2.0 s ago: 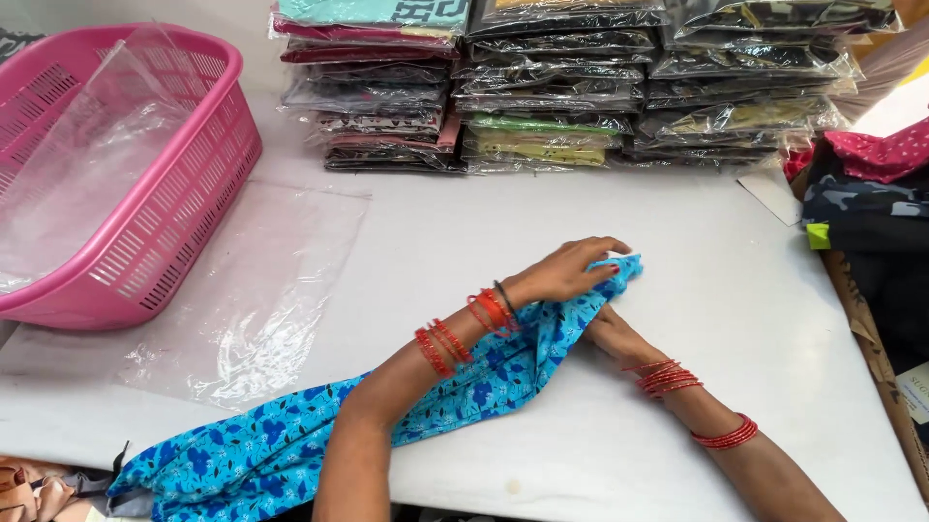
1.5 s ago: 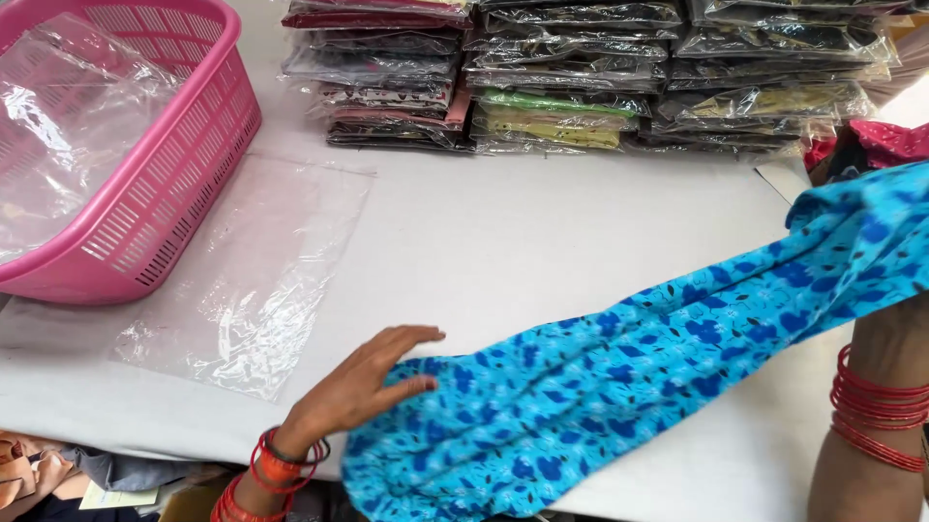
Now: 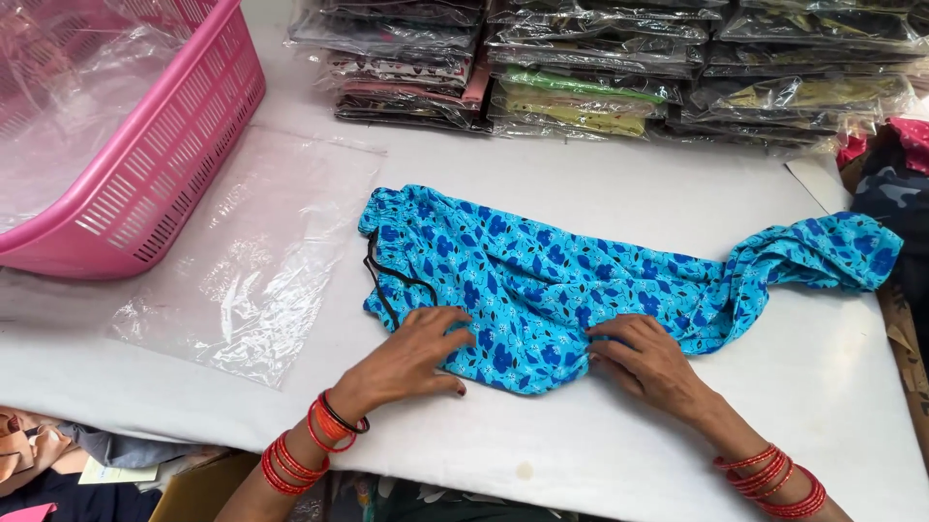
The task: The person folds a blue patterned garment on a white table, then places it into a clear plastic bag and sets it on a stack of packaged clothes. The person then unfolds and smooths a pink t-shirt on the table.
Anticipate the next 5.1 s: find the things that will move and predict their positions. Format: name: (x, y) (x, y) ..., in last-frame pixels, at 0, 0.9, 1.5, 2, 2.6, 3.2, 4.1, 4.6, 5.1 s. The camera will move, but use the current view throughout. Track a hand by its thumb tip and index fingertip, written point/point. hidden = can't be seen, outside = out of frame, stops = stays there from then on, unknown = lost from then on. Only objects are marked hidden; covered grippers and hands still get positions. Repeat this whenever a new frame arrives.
blue floral pants: (581, 290) (515, 181) (557, 251) (566, 388) (573, 390) (553, 403) (524, 386) (470, 297) (484, 300)
left hand: (467, 377)/(469, 334) outside/(194, 2) (211, 171)/(220, 163) (354, 278)/(352, 256) (367, 331)/(375, 304) (309, 303)/(313, 293) (266, 281)/(281, 255) (292, 132)/(289, 115) (328, 202)/(330, 173)

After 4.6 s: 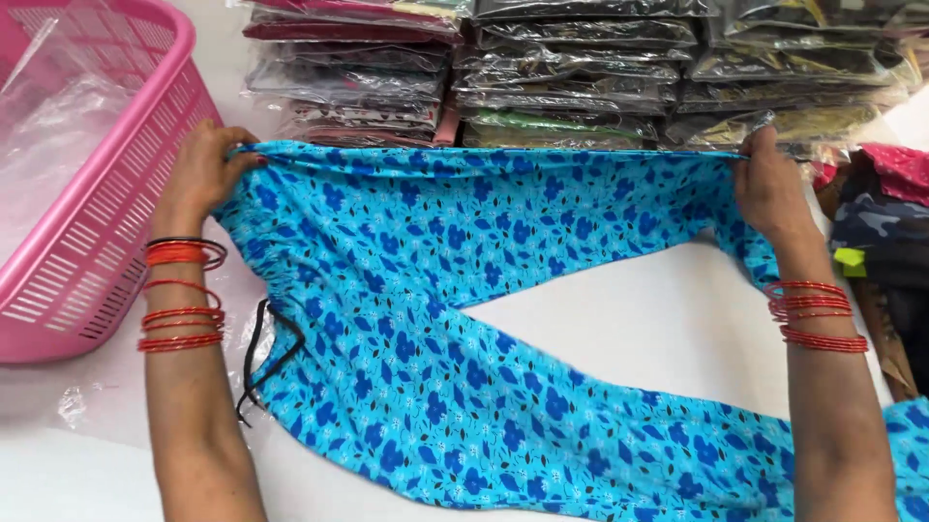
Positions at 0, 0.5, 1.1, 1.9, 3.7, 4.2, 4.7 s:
blue floral pants: (464, 341) (479, 346) (511, 356) (514, 357) (512, 301) (518, 321) (547, 327)
left hand: (263, 173)/(259, 155) (306, 248)/(306, 218) (296, 380)/(268, 347) (245, 342)/(232, 315) (186, 367)/(194, 366) (197, 414)/(221, 406) (513, 365)/(526, 318)
right hand: (734, 167)/(745, 150) (736, 250)/(744, 217) (851, 438)/(867, 392) outside/(668, 470) outside (909, 451)/(880, 427) (624, 397)/(624, 335)

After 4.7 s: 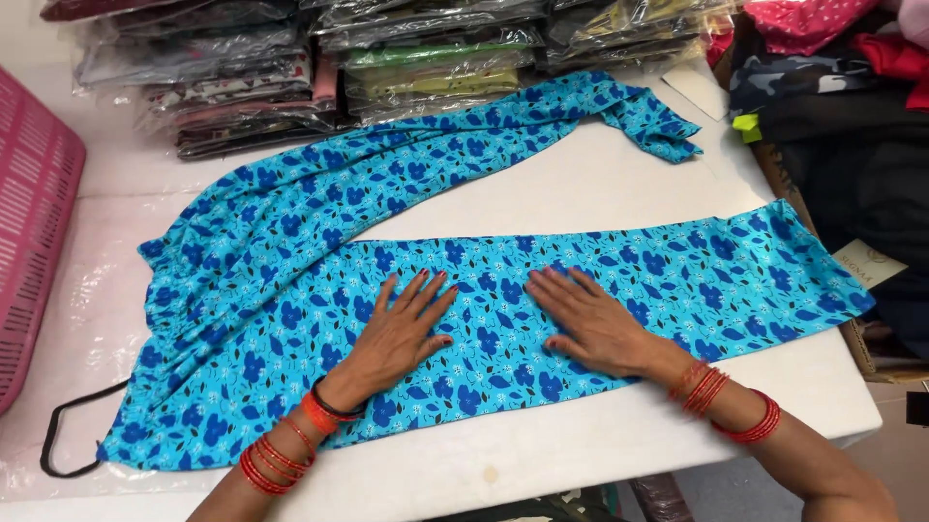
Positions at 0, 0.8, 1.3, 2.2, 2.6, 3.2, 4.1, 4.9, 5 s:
blue floral pants: (464, 290) (455, 282) (452, 281) (424, 273) (409, 276) (409, 272) (403, 278) (430, 281) (431, 279)
left hand: (438, 338)/(440, 287) (320, 292)/(311, 254) (321, 290)/(312, 255) (204, 382)/(178, 340) (148, 277)/(114, 298) (129, 247)/(88, 257) (272, 432)/(194, 382) (186, 207)/(158, 171) (189, 204)/(159, 174)
right hand: (555, 338)/(543, 277) (766, 212)/(778, 213) (789, 212)/(796, 211) (737, 241)/(729, 258) (714, 268)/(727, 240) (709, 278)/(725, 243) (744, 310)/(771, 271) (645, 124)/(664, 93) (643, 109)/(671, 78)

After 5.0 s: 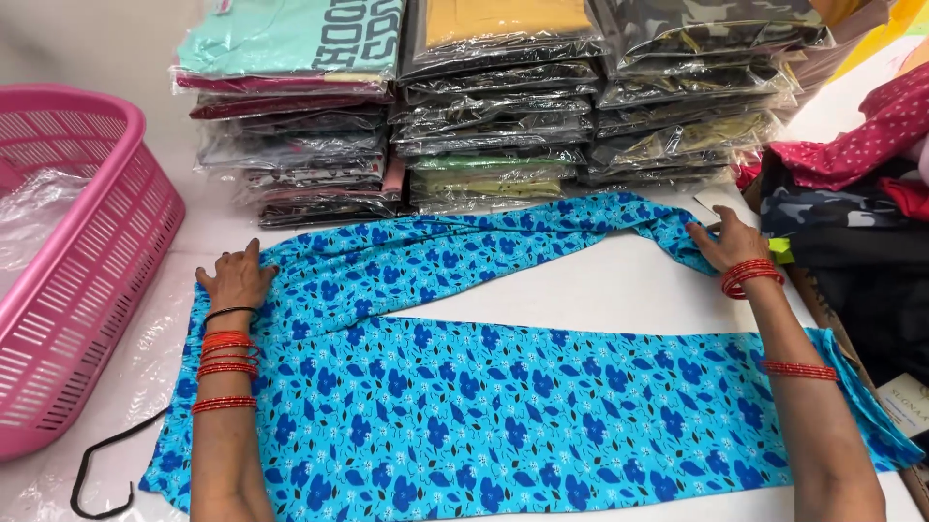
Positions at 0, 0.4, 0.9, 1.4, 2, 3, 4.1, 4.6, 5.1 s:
blue floral pants: (479, 362) (484, 353) (512, 375) (502, 390) (512, 405) stops
left hand: (272, 268)/(254, 240) (257, 278)/(245, 262) (181, 357)/(185, 349) (157, 460)/(168, 447) (158, 489)/(166, 479) (154, 511)/(164, 505) (383, 337)/(388, 326) (363, 343)/(384, 329) (384, 316)/(354, 316)
right hand: (690, 227)/(716, 203) (736, 201)/(743, 188) (852, 271)/(853, 267) (880, 416)/(887, 430) (909, 465)/(911, 468) outside/(921, 495) (756, 335)/(768, 319) (756, 334)/(772, 318) (772, 334)/(779, 321)

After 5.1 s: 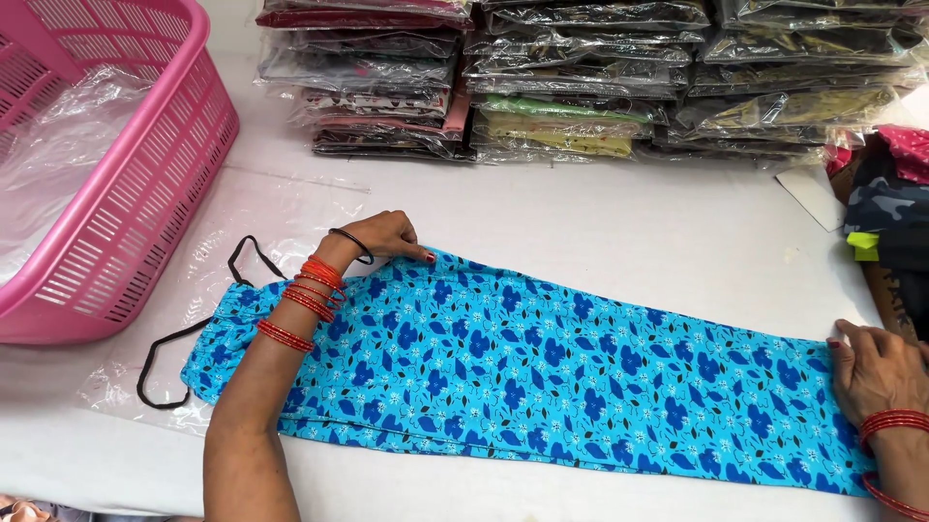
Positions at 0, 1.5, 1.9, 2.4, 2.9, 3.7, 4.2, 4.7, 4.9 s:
blue floral pants: (537, 370) (540, 337) (545, 342) (542, 342) (546, 345) (546, 345) (542, 345) stops
left hand: (425, 263)/(396, 259) (439, 350)/(435, 334) (417, 415)/(428, 400) (405, 426)/(419, 411) (366, 442)/(373, 414) (244, 408)/(261, 386) (219, 402)/(234, 376) (197, 400)/(214, 377) (201, 403)/(227, 381)
right hand: (841, 342)/(850, 330) (803, 358)/(809, 341) (766, 439)/(778, 400) (764, 443)/(764, 420) (838, 461)/(838, 430) (890, 455)/(871, 430) (535, 448)/(517, 415) (519, 423)/(496, 404) (523, 430)/(497, 409)

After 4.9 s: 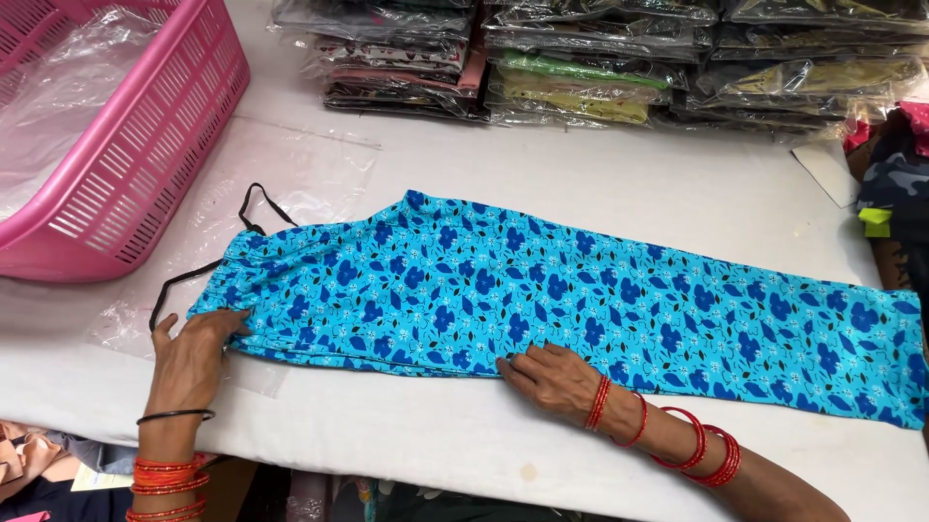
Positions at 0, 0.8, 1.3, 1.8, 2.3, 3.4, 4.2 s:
blue floral pants: (544, 297) (548, 302) (545, 305) (546, 321) (554, 324) (555, 315) (536, 309)
left hand: (221, 337)/(245, 318) (332, 219)/(323, 215) (346, 204)/(348, 195) (449, 265)/(451, 225) (413, 224)/(406, 195) (437, 246)/(429, 236) (427, 254)/(415, 208)
right hand: (527, 377)/(504, 356) (506, 379)/(503, 368) (506, 389)/(497, 362) (634, 333)/(642, 281) (819, 340)/(854, 309) (763, 305)/(781, 270) (517, 277)/(516, 227)

